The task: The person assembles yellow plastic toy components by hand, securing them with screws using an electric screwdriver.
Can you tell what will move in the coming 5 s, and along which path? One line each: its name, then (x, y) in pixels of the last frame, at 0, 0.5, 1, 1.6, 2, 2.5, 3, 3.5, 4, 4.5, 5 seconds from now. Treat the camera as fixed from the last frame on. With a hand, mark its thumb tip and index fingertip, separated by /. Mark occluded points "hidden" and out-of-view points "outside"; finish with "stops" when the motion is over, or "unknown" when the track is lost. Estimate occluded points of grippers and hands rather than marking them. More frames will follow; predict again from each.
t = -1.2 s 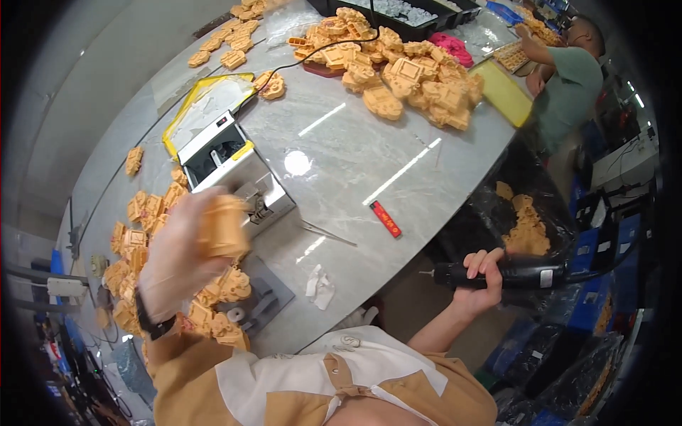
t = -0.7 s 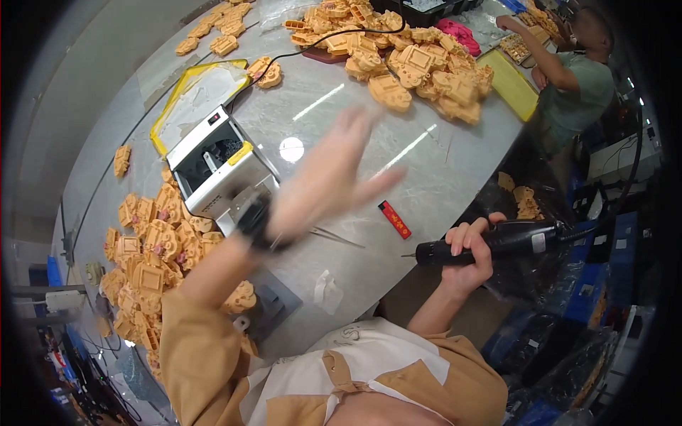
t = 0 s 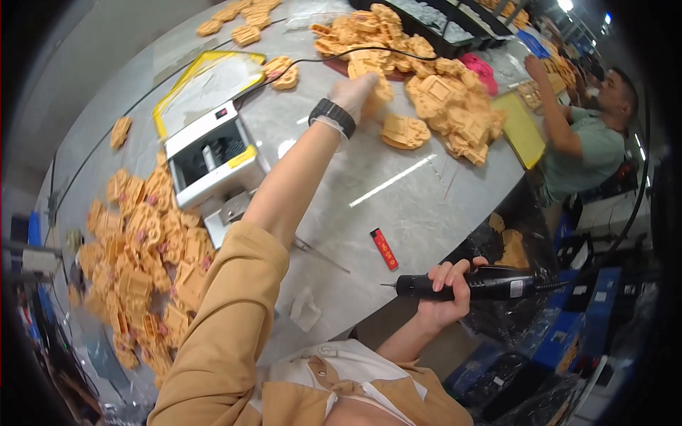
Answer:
black electric screwdriver: (469, 285) (463, 285) (459, 280) (454, 274) (468, 285) (449, 255) (443, 245) (441, 245) (450, 256) (451, 269) (456, 277)
bunch of yellow toy parts: (370, 81) (124, 253) hidden hidden hidden hidden hidden hidden hidden hidden hidden
yellow plastic toy part: (280, 72) (280, 72) (280, 72) (280, 72) (280, 72) (281, 57) (300, 50) (309, 65) (343, 124) (360, 143) (122, 255)
left hand: (376, 78)/(376, 85) (105, 269)/(122, 252) (268, 233)/(202, 190) (363, 233)/(393, 188) (394, 147)/(397, 120) (292, 67)/(272, 52) (303, 68)/(291, 47) (319, 84)/(297, 66) (360, 132)/(322, 108) (370, 139)/(354, 132) (148, 258)/(120, 226)
right hand: (459, 280)/(478, 256) (453, 279)/(470, 252) (448, 276)/(465, 248) (448, 266)/(465, 242) (461, 276)/(480, 256) (440, 250)/(454, 230) (432, 244)/(447, 222) (431, 241)/(443, 220) (437, 249)/(453, 230) (437, 262)/(454, 242) (448, 270)/(464, 246)

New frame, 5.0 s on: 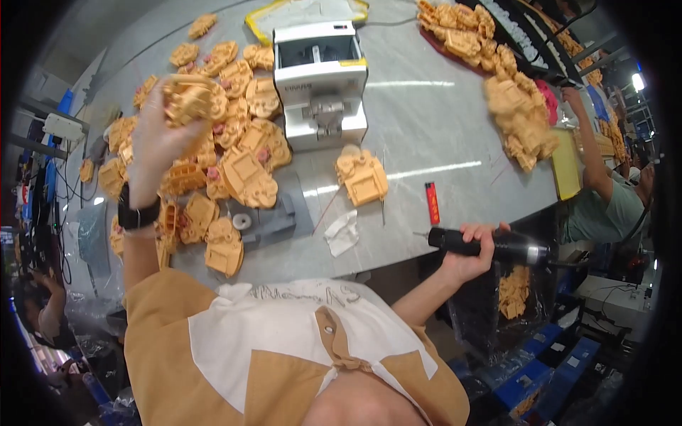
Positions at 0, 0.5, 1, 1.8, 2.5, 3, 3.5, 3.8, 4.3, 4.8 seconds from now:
black electric screwdriver: (490, 246) (486, 254) (487, 235) (493, 212) (481, 199) (483, 204) (485, 223) (475, 200) (478, 197) (485, 192)
stack of yellow and red trays: (306, 15) (306, 15) (306, 15) (311, 10) (318, 7) outside (505, 20) (511, 26) stops
yellow plastic toy part: (361, 176) (351, 159) hidden hidden hidden hidden hidden hidden hidden hidden
left hand: (216, 115)/(200, 77) (373, 191)/(388, 182) (194, 147)/(206, 97) (261, 12)/(265, 11) (284, 15)/(283, 13) outside (515, 17)/(514, 16) outside (195, 33)/(176, 22) (212, 23)/(197, 14)
right hand: (487, 234)/(503, 221) (486, 242)/(503, 225) (487, 222)/(502, 209) (489, 202)/(506, 194) (473, 189)/(490, 181) (475, 192)/(489, 185) (475, 212)/(487, 205) (462, 193)/(475, 181) (476, 189)/(487, 175) (497, 187)/(509, 166)

